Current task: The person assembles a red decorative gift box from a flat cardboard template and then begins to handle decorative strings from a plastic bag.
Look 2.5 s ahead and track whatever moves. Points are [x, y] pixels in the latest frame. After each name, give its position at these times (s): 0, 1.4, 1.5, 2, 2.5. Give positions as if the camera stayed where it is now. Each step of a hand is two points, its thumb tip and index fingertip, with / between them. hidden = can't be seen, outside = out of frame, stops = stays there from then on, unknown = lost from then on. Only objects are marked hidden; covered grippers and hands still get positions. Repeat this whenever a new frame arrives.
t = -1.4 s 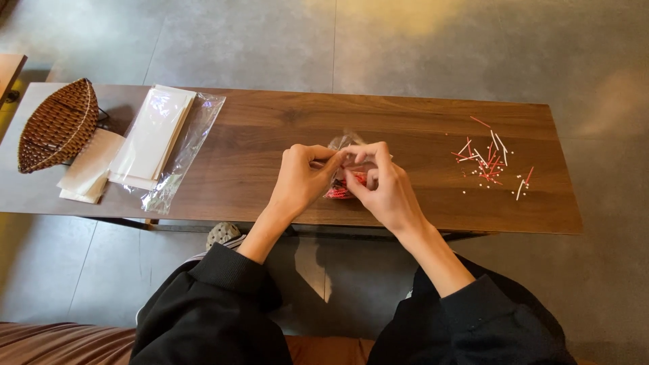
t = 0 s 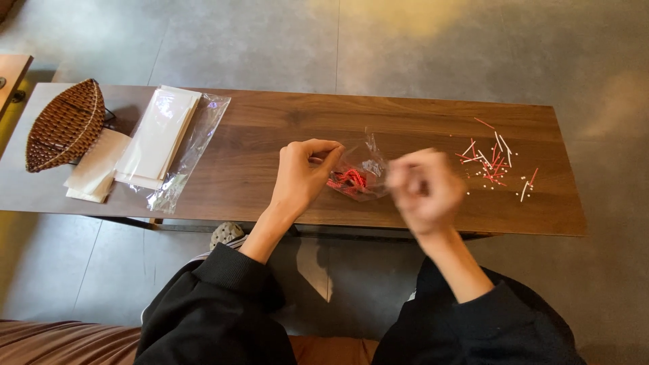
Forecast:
left hand: [341, 152]/[343, 146] [334, 150]/[338, 147] [334, 150]/[337, 146] [334, 150]/[339, 147] [358, 188]/[361, 157]
right hand: [393, 163]/[396, 164] [360, 190]/[359, 180] [361, 191]/[360, 174] [385, 164]/[382, 161] [387, 163]/[383, 164]

